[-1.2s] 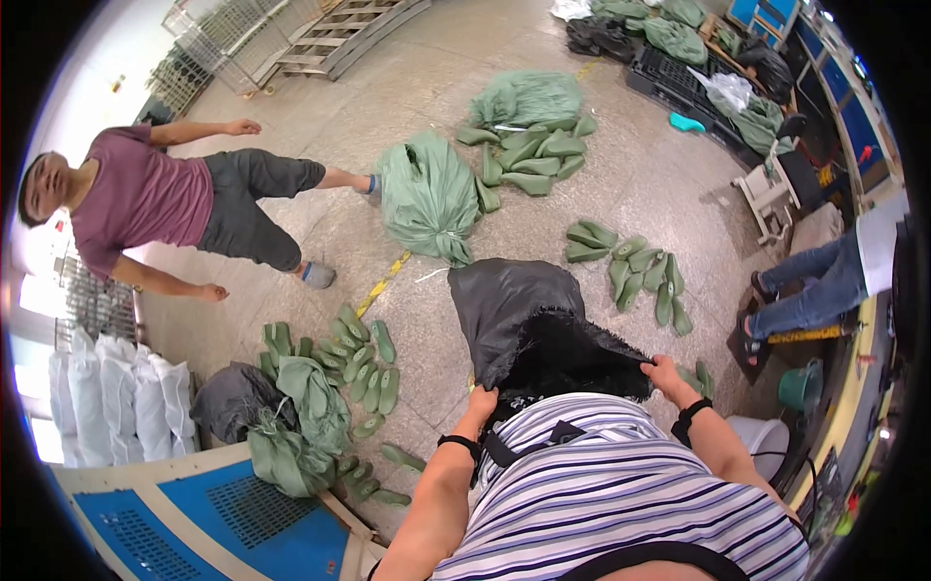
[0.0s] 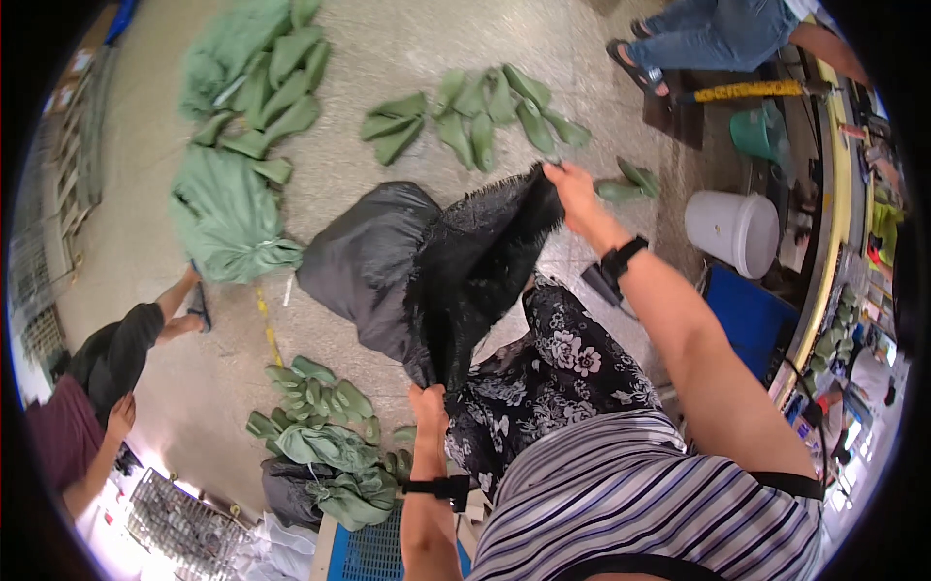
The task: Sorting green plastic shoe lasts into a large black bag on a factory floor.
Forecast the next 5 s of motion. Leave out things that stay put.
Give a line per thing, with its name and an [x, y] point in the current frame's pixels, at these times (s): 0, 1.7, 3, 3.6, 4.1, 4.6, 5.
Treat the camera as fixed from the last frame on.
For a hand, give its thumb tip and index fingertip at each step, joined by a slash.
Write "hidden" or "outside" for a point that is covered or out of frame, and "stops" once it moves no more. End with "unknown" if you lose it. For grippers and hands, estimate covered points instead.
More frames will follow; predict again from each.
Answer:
large black woven bag: [422, 276] [426, 259] [400, 277] [397, 276] [389, 292] [398, 287] [385, 285]
green plastic shoe last: [617, 190] [566, 212] hidden hidden hidden hidden hidden
green plastic shoe last: [639, 177] [639, 177] [612, 181] [540, 240] hidden hidden hidden
green plastic shoe last: [535, 126] [535, 126] [535, 126] [535, 126] [535, 126] [504, 135] [504, 211]
left hand: [436, 387]/[429, 369] [430, 348]/[411, 334] [400, 344]/[395, 344] [383, 358]/[390, 350] [362, 395]/[369, 377] [367, 358]/[375, 349] [366, 361]/[374, 353]
right hand: [543, 166]/[538, 174] [576, 226]/[574, 226] [616, 188]/[619, 175] [549, 234]/[540, 223] [426, 354]/[418, 352] [490, 139]/[509, 134] [487, 204]/[499, 212]

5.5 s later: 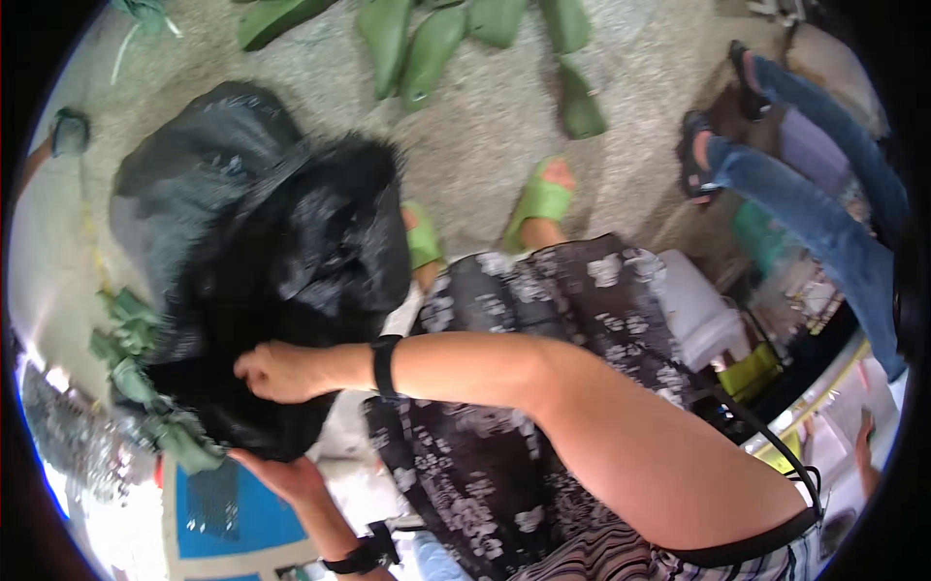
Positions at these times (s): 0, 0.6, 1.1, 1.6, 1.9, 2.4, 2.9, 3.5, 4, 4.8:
large black woven bag: [262, 261] [264, 247] [258, 260] [252, 252] [249, 247] [264, 240] [231, 272] [233, 248] [241, 258] [254, 252]
green plastic shoe last: [579, 102] [580, 99] [283, 380] [266, 341] [234, 334] [234, 334] [234, 334] hidden hidden hidden
green plastic shoe last: [498, 20] [498, 20] [498, 20] [498, 20] [498, 20] [501, 27] [349, 311] [189, 278] [210, 271] [210, 271]
green plastic shoe last: [566, 23] [566, 23] [566, 23] [566, 23] [566, 23] [566, 23] [566, 23] [566, 23] [551, 22] [365, 242]
left hand: [231, 449]/[243, 412] [243, 379]/[253, 358] [259, 460]/[264, 427] unknown
right hand: [266, 378]/[257, 372] [571, 97]/[597, 96] [315, 361]/[270, 336] [304, 330]/[299, 312] [424, 205]/[400, 192] [529, 9]/outside [364, 314]/[395, 291] [258, 279]/[219, 255] [553, 21]/[579, 5] [293, 235]/[326, 243]

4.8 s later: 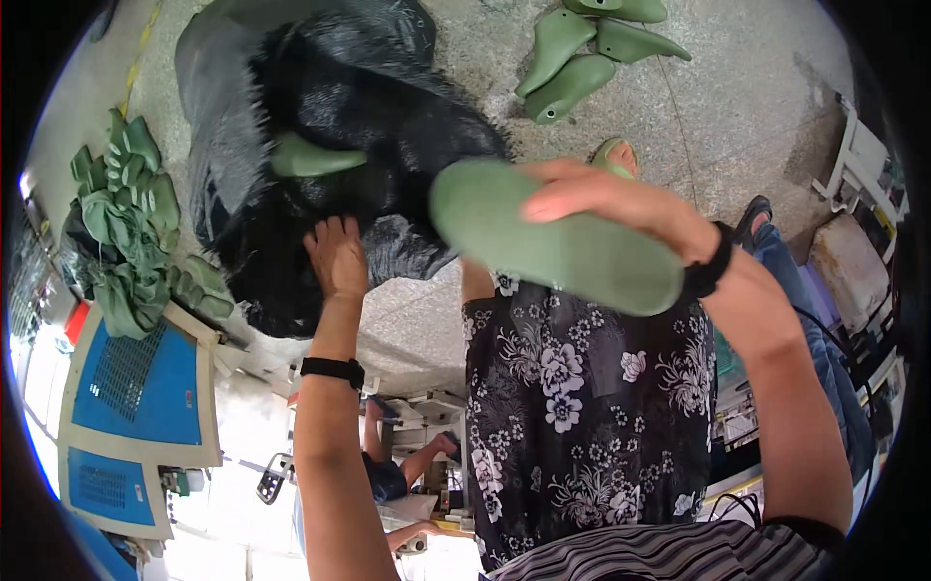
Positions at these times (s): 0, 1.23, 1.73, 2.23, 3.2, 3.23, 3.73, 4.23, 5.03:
large black woven bag: [320, 153] [339, 168] [331, 158] [335, 155] [336, 156] [334, 158] [337, 183] [325, 189] [346, 194]
green plastic shoe last: [553, 235] [424, 183] stops
green plastic shoe last: [569, 87] [563, 89] [435, 248] [390, 254] hidden hidden hidden hidden hidden
green plastic shoe last: [637, 42] [637, 42] [637, 42] [637, 42] [380, 264] [380, 264] hidden hidden hidden
green plastic shoe last: [617, 7] [617, 7] [617, 7] [617, 7] [617, 7] [617, 7] [585, 1] [564, 173] [400, 252]
left hand: [353, 246]/[345, 221] [421, 328]/[421, 311] [424, 349]/[431, 333] [400, 365]/[407, 343] [422, 376]/[428, 347] [416, 380]/[423, 352] [399, 370]/[398, 349] [418, 370]/[420, 342] [408, 370]/[407, 352]
right hand: [525, 200]/[496, 208] [543, 95]/[553, 111] [450, 291]/[450, 283] [609, 105]/[597, 79] [413, 292]/[419, 281] [391, 284]/[393, 278] [602, 15]/outside [593, 181]/[565, 149] [535, 72]/[566, 88]

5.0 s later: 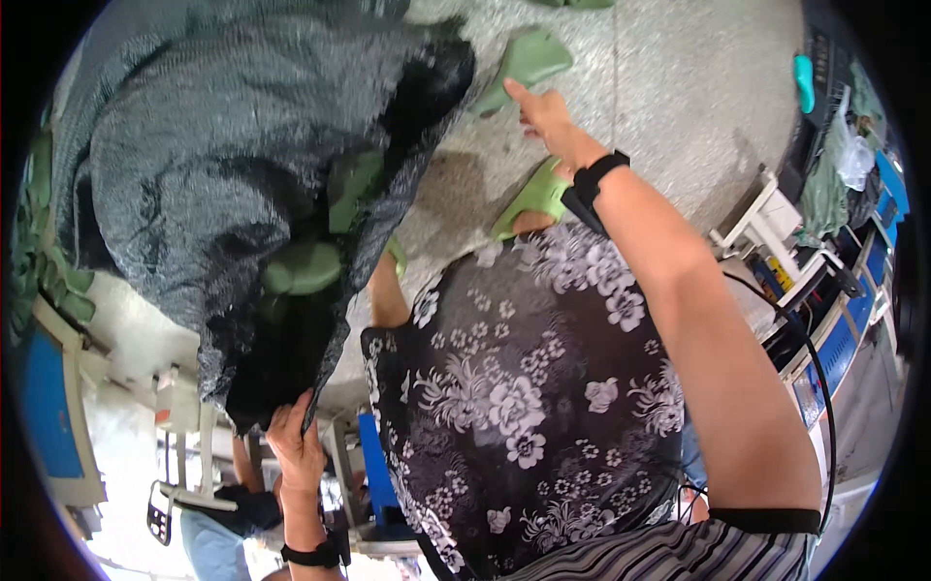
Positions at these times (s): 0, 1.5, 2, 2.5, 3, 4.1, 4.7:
large black woven bag: [247, 182] [270, 104] [270, 76] [257, 79] [262, 104] [264, 106] [275, 100]
green plastic shoe last: hidden outside outside [226, 316] hidden hidden hidden
green plastic shoe last: outside outside outside outside outside [288, 284] [288, 284]
left hand: [314, 418]/[310, 395] [349, 392]/[346, 358] [339, 379]/[335, 347] [344, 407]/[341, 377] [342, 371]/[337, 342] [365, 401]/[360, 375] [341, 381]/[335, 359]
right hand: [504, 86]/[524, 111] outside [552, 23]/[553, 16] [267, 332]/[245, 320] outside [291, 268]/[260, 251] outside

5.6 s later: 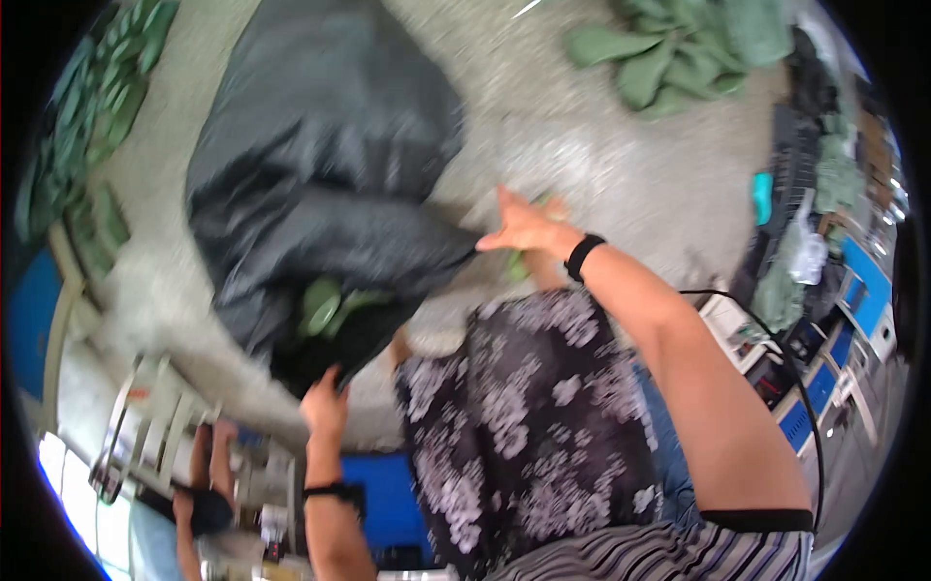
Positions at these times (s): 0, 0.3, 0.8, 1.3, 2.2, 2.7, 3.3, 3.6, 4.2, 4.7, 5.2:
large black woven bag: [320, 189] [330, 225] [334, 224] [334, 197] [667, 243] [751, 282] [791, 260] [801, 258] [825, 244] [831, 236] [832, 214]
left hand: [345, 391]/[335, 368] [358, 390]/[362, 360] [311, 378]/[309, 366] [273, 359]/[281, 362] [526, 450]/[517, 438] [676, 387]/[672, 380] [754, 335]/[752, 332] [768, 332]/[767, 330] [811, 281]/[813, 282] [816, 273]/[816, 274] [833, 245]/[833, 248]
right hand: [484, 242]/[502, 182] [461, 209]/[464, 209] [476, 291]/[488, 288] [471, 423]/[470, 415] [793, 363]/[780, 354] [829, 272]/[832, 261] [842, 264]/[828, 242] [851, 258]/[836, 233] [861, 222]/[853, 217] [869, 207]/[861, 203] [862, 203]/[856, 197]

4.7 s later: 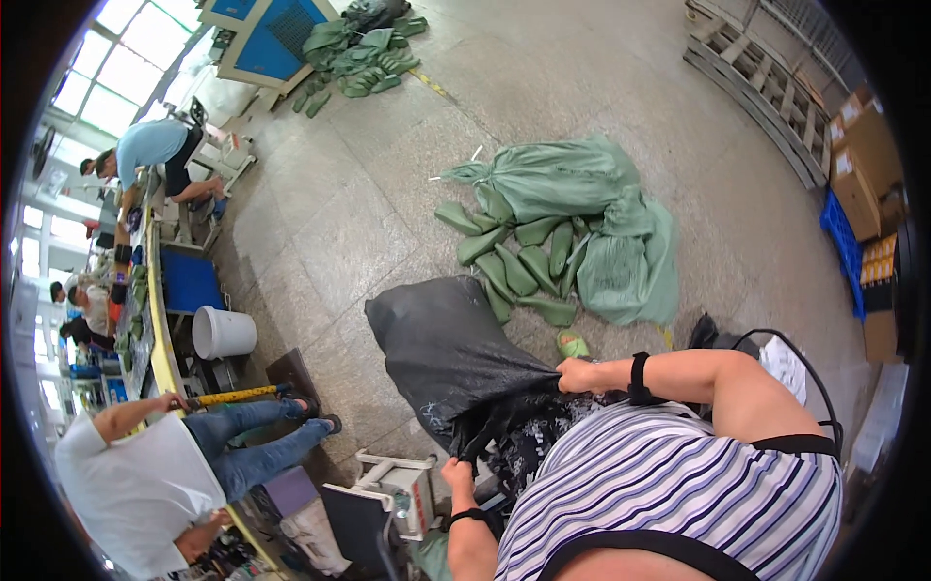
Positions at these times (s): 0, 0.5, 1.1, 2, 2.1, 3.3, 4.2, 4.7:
large black woven bag: [458, 363] [488, 363] [503, 353] hidden hidden hidden hidden hidden
left hand: [466, 463]/[466, 464] [526, 472]/[522, 474] [501, 416]/[497, 417] [714, 225]/[713, 233] [723, 215]/[723, 223] [664, 27]/[662, 31] outside outside
right hand: [563, 388]/[554, 384] [572, 402]/[571, 398] [653, 334]/[646, 336] [799, 336]/[797, 342] [804, 316]/[802, 321] [765, 127]/[766, 131] outside/[682, 3] outside

